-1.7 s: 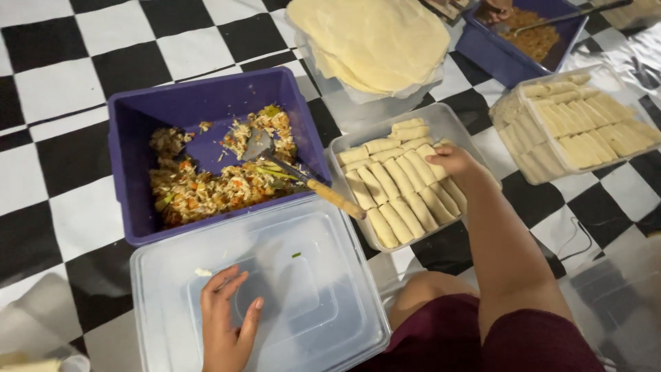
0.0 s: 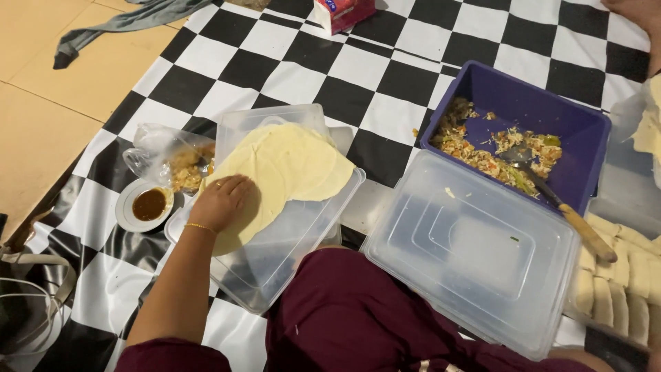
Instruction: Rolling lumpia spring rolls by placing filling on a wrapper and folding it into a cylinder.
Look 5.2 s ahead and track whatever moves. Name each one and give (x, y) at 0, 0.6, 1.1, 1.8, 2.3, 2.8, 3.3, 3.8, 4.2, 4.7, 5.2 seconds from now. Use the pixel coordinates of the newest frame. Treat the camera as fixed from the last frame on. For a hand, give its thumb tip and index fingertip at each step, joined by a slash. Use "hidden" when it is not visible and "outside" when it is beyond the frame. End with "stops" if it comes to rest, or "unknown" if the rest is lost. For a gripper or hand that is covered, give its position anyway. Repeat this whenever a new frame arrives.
pale lumpia wrapper: (251, 194) (240, 205) (236, 211) (234, 245) (414, 330) (503, 303) (526, 219) (485, 259) (480, 267) stops
metal spatula with wooden handle: (553, 198) (553, 198) (553, 198) (553, 198) (553, 198) (553, 198) (553, 198) (553, 198) (559, 201) (565, 174) (534, 173)
left hand: (246, 194)/(249, 182) (220, 197)/(228, 183) (218, 203)/(213, 195) (219, 256)/(205, 256) (417, 326)/(410, 317) (483, 273)/(476, 281) (513, 211)/(506, 219) (452, 262)/(450, 258) (450, 203)/(457, 198) (429, 178)/(428, 167) (428, 175)/(428, 166)
right hand: (622, 275)/(622, 262) (484, 276)/(487, 260) (498, 288)/(501, 271) (491, 291)/(490, 278) (428, 345)/(430, 327) (555, 299)/(543, 309) (560, 241)/(555, 237) (471, 312)/(471, 286) (569, 235)/(590, 226) (603, 214)/(606, 205) (574, 204)/(573, 195)

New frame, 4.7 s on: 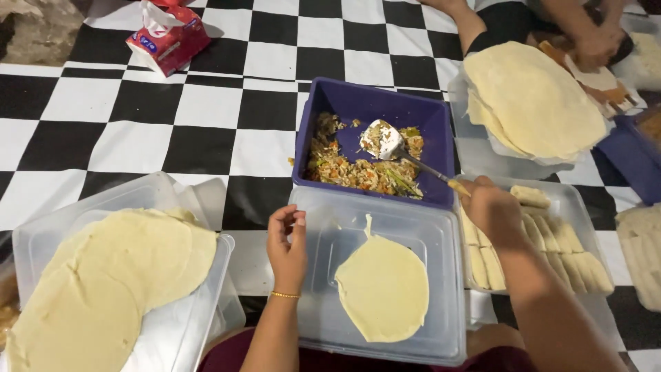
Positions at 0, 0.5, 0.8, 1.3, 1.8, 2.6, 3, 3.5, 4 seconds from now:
metal spatula with wooden handle: (426, 168) (403, 170) (428, 172) (481, 271) (486, 293) (492, 249) (412, 168) (403, 176) (403, 176)
portion of vegetable filling: hidden hidden (359, 129) (375, 232) (381, 259) (376, 281) stops
green vegetable piece: hidden hidden hidden hidden hidden (355, 270) (348, 254) (347, 224) hidden
left hand: (303, 219)/(297, 207) (300, 217)/(297, 207) (301, 219)/(300, 207) (346, 241)/(337, 219) (359, 280)/(378, 254) (351, 262)/(356, 247) (340, 248)/(335, 230) (337, 234)/(328, 214) (321, 231)/(319, 219)
right hand: (463, 200)/(463, 188) (441, 192)/(438, 182) (476, 208)/(475, 192) (580, 329)/(565, 301) (592, 356)/(578, 331) (587, 305)/(574, 288) (448, 196)/(452, 186) (355, 224)/(352, 214) (345, 163)/(350, 161)

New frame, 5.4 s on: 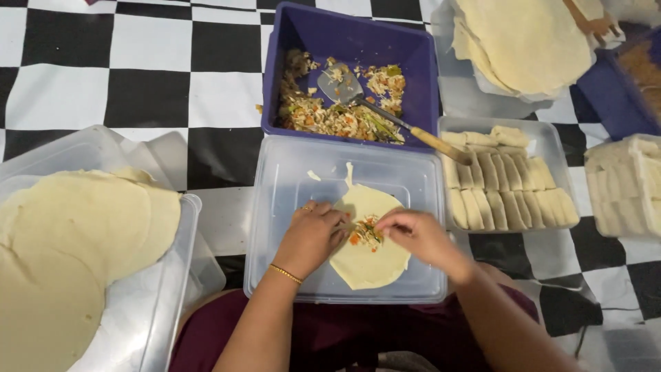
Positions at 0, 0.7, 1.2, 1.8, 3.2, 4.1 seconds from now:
portion of vegetable filling: (367, 232) (371, 249) (367, 250) (373, 253) (364, 249) (365, 248)
left hand: (342, 234)/(344, 224) (355, 264)/(355, 246) (334, 228)/(339, 213) (357, 254)/(361, 245) (346, 245)/(345, 239) (347, 245)/(345, 241)
right hand: (384, 233)/(376, 228) (385, 237)/(366, 235) (396, 217)/(388, 200) (382, 187)/(374, 181) (389, 249)/(387, 239) (394, 247)/(387, 241)

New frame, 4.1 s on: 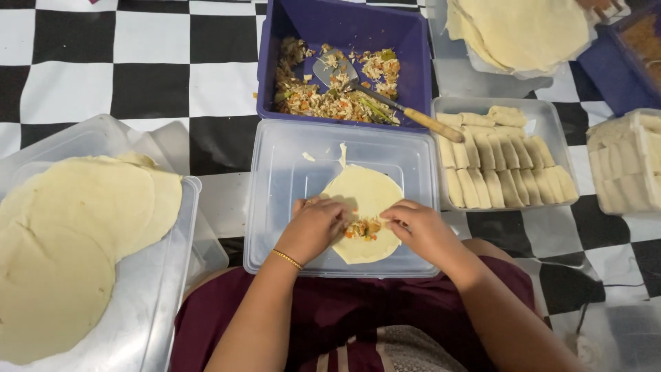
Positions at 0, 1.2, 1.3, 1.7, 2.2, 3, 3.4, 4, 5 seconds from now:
pale lumpia wrapper: (364, 214) (371, 216) (369, 216) (372, 211) (371, 214) (374, 212) (375, 208) (375, 207) (372, 193)
left hand: (344, 225)/(343, 223) (348, 240)/(348, 239) (342, 227)/(337, 223) (334, 224)/(335, 218) (338, 234)/(340, 229) (364, 250)/(360, 216) (381, 258)/(381, 225) (363, 248)/(362, 215) (352, 201)/(348, 193)
right hand: (391, 227)/(383, 221) (391, 244)/(389, 245) (388, 229)/(386, 224) (356, 240)/(348, 225) (386, 237)/(380, 217) (382, 231)/(380, 226) (384, 195)/(395, 196) (377, 236)/(378, 217) (388, 200)/(381, 195)

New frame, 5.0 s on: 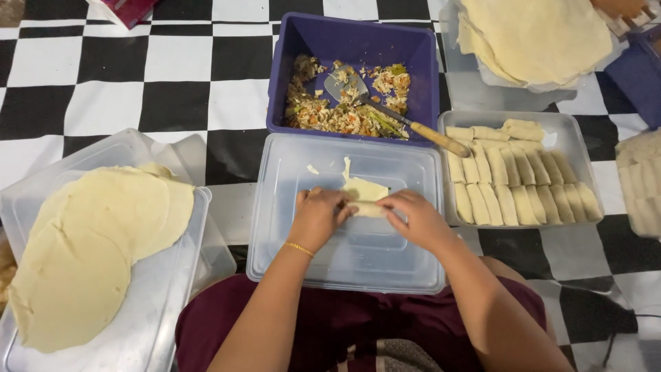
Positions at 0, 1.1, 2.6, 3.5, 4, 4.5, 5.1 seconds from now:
pale lumpia wrapper: (366, 204) (373, 190) (473, 173) hidden hidden hidden hidden
pale lumpia wrapper: (70, 288) (70, 288) (70, 288) (70, 288) (70, 288) (70, 288) (83, 274)
left hand: (352, 211)/(349, 204) (358, 189)/(360, 188) (372, 211)/(366, 186) (360, 206)/(360, 194) (180, 200)/(171, 183) (98, 243)/(95, 232) (101, 238)/(96, 223)
right hand: (387, 211)/(380, 205) (388, 184)/(380, 187) (478, 177)/(470, 162) (541, 180)/(538, 159) unknown

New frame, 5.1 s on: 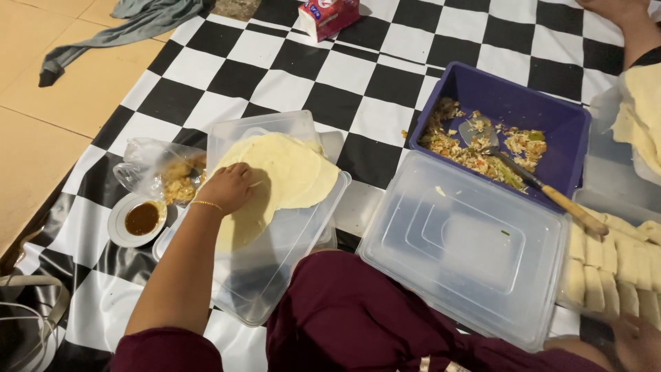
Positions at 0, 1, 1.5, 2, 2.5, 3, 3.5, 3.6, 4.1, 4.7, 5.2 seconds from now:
pale lumpia wrapper: (238, 207) (227, 219) (235, 269) (419, 361) (496, 312) (513, 216) (478, 261) (480, 264) (467, 272) (465, 273) (469, 261)
left hand: (251, 187)/(250, 176) (229, 243)/(233, 227) (222, 271)/(218, 266) (379, 312)/(389, 321) (442, 281)/(443, 276) (466, 216)/(465, 213) (435, 311)/(434, 289) (433, 312)/(435, 285) (442, 244)/(444, 235) (446, 247)/(446, 243) (451, 227)/(453, 218)
right hand: (617, 323)/(622, 317) (611, 315)/(608, 325) (615, 302)/(628, 296) (413, 346)/(402, 296) (516, 305)/(509, 296) (525, 236)/(527, 231) (474, 321)/(475, 312) (478, 307)/(484, 307) (474, 243)/(472, 239) (463, 248)/(463, 246) (472, 224)/(470, 217)

